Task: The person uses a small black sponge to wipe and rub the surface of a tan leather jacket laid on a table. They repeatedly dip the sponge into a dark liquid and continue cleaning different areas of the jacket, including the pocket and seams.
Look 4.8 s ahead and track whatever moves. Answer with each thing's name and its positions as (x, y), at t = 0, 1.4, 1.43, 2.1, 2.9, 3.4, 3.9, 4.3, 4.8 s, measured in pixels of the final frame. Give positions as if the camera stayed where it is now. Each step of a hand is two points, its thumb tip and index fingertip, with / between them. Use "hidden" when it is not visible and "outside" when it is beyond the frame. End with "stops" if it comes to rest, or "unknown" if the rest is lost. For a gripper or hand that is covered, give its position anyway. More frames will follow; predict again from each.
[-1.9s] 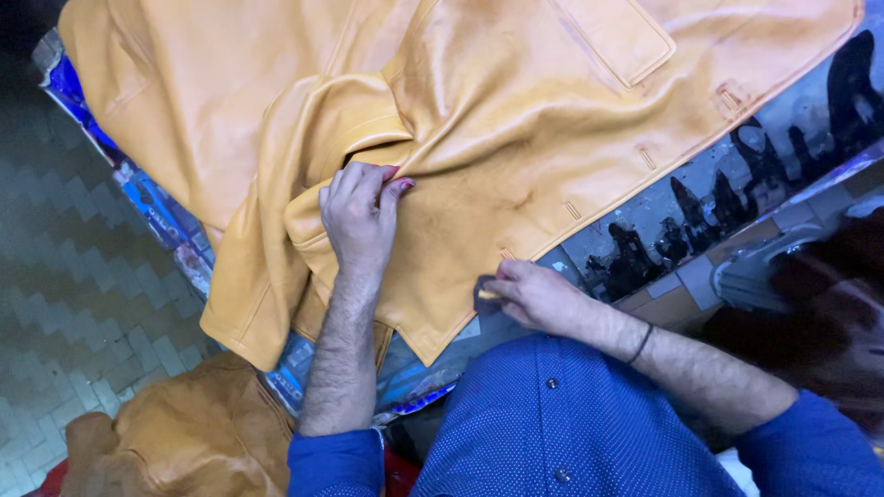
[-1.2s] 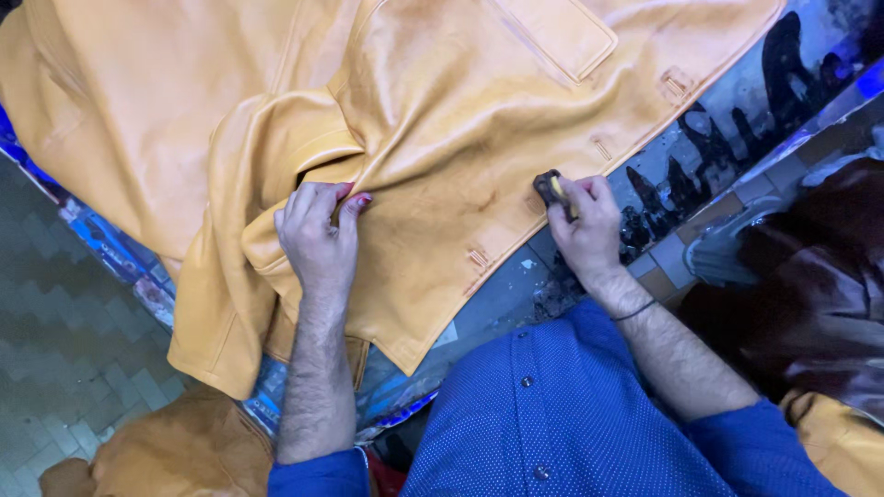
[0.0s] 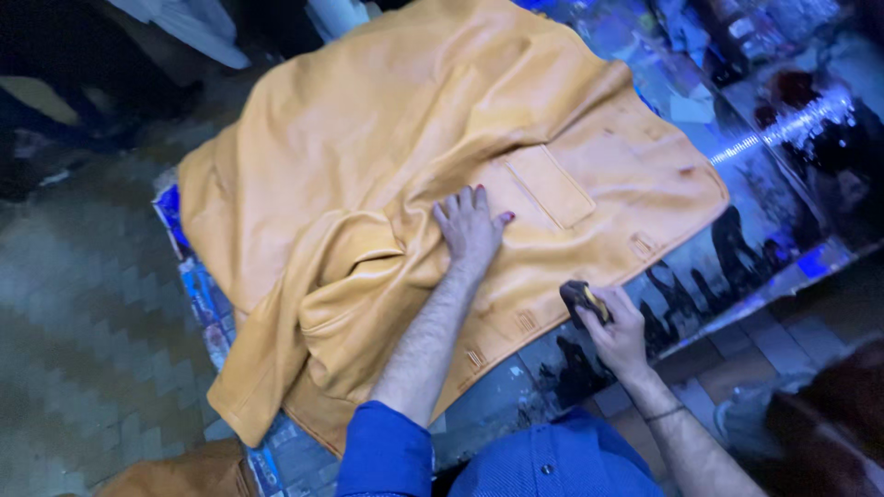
small black and yellow sponge: (581, 301) (601, 277) (602, 279) (558, 288) (583, 273) (551, 283) (555, 279) (504, 327) (545, 262)
left hand: (511, 216)/(480, 190) (532, 215)/(517, 186) (535, 213)/(522, 184) (542, 167)/(534, 151) (499, 201)/(481, 176) (478, 205)/(470, 202) (475, 198)/(469, 193) (472, 196)/(465, 191) (468, 192)/(462, 188)
right hand: (587, 306)/(595, 291) (600, 282)/(610, 270) (600, 284)/(610, 272) (571, 296)/(572, 277) (596, 286)/(593, 264) (573, 295)/(568, 270) (552, 309)/(547, 286) (527, 323)/(515, 303) (551, 286)/(547, 267)

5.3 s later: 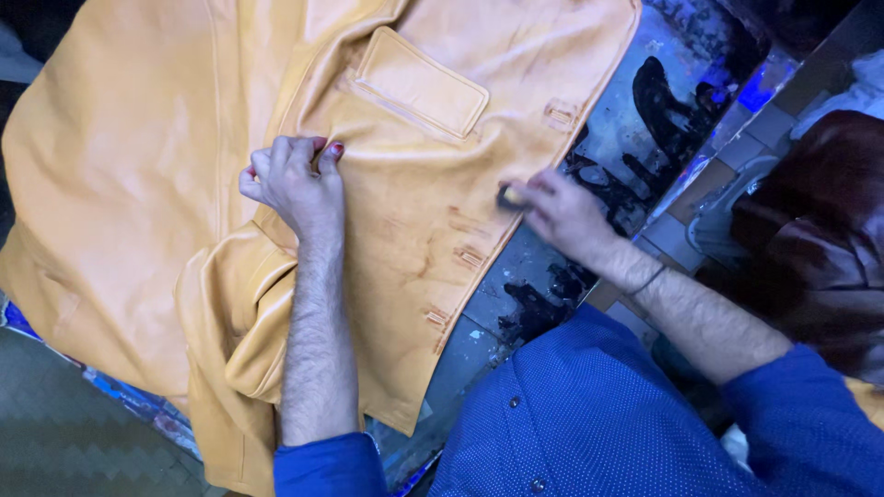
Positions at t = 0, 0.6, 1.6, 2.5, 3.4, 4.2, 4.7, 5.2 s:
small black and yellow sponge: (512, 196) (468, 119) (465, 47) (457, 282) (438, 353) (450, 318) (446, 237) (471, 230)
tan leather jacket: (290, 152) (262, 138) (257, 133) (299, 155) (308, 186) (318, 193) (307, 193) (303, 178)
left hand: (334, 146)/(322, 147) (294, 98)/(271, 89) (367, 382)/(332, 383) (369, 330)/(338, 324) (339, 336)/(323, 334) (352, 334)/(327, 331) (351, 335)/(327, 331) (305, 390)/(264, 402)
right hand: (527, 224)/(512, 202) (483, 114)/(485, 91) (458, 33)/(461, 12) (465, 290)/(455, 274) (461, 358)/(431, 352) (473, 309)/(450, 293) (454, 269)/(437, 253) (472, 229)/(465, 216)

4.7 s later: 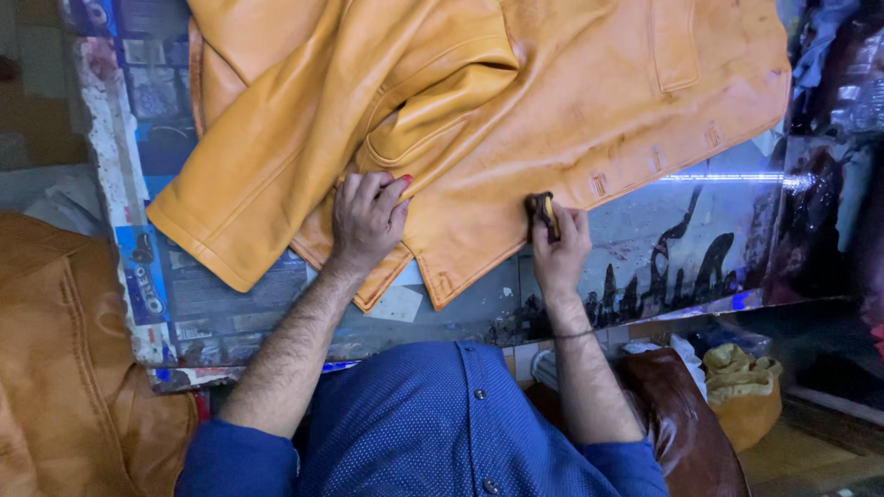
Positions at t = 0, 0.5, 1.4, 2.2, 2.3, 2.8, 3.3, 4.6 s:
small black and yellow sponge: (543, 214) (567, 227) (508, 166) (532, 163) (493, 168) (486, 103) (374, 135) (379, 116)
tan leather jacket: (490, 76) (509, 66) (514, 32) (525, 42) (520, 44) (524, 37) (525, 37) (502, 57)
left hand: (405, 203)/(406, 180) (331, 203)/(292, 173) (360, 143)/(375, 137) (328, 91)/(301, 58) (332, 90)/(316, 50) (351, 71)/(331, 43) (338, 41)/(322, 32) (310, 122)/(336, 60)
right hand: (517, 239)/(523, 217) (569, 227)/(575, 215) (518, 165)/(509, 142) (533, 164)/(532, 142) (497, 168)/(490, 141) (482, 99)/(484, 85) (389, 132)/(405, 117) (371, 115)/(385, 108)

